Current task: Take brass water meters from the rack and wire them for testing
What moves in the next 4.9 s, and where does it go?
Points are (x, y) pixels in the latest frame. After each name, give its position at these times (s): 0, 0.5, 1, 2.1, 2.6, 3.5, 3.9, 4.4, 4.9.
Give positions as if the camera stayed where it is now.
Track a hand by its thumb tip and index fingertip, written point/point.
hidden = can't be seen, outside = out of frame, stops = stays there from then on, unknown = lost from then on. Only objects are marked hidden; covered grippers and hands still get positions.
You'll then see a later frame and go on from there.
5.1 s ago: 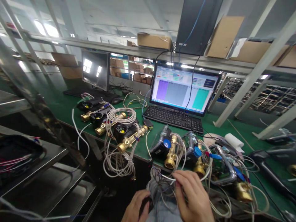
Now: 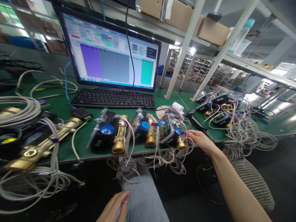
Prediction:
small black test connector: (77, 165) (77, 165) (77, 165) (65, 167) (76, 110) (98, 107) (99, 109) (103, 109) (105, 109)
white meter cable with colored wire ends: (187, 135) (192, 129) (211, 159) (149, 157) (132, 114) (116, 119) (116, 118) (112, 118) (112, 117)
right hand: (186, 132)/(184, 136) (192, 131)/(190, 133) (210, 163)/(204, 158) (140, 167)/(135, 164) (126, 117)/(125, 125) (116, 121)/(120, 131) (116, 120)/(120, 130) (108, 118)/(113, 124) (109, 120)/(112, 125)

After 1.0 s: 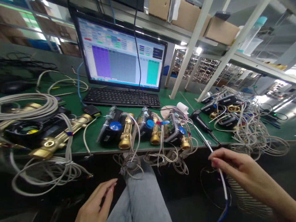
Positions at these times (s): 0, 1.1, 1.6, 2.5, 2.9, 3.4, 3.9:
small black test connector: (88, 158) (77, 158) (88, 106) (107, 104) (109, 106) (112, 107) (114, 106)
white meter cable with colored wire ends: (216, 159) (154, 152) (139, 112) (123, 116) (124, 116) (120, 115) (120, 114)
left hand: (114, 190)/(117, 182) (81, 159)/(78, 154) (92, 102)/(93, 106) (109, 107)/(109, 103) (111, 109)/(110, 104) stops
right hand: (214, 162)/(208, 158) (146, 160)/(142, 158) (133, 114)/(132, 121) (124, 118)/(127, 127) (123, 117)/(127, 126) (116, 115)/(120, 121) (118, 117)/(120, 121)

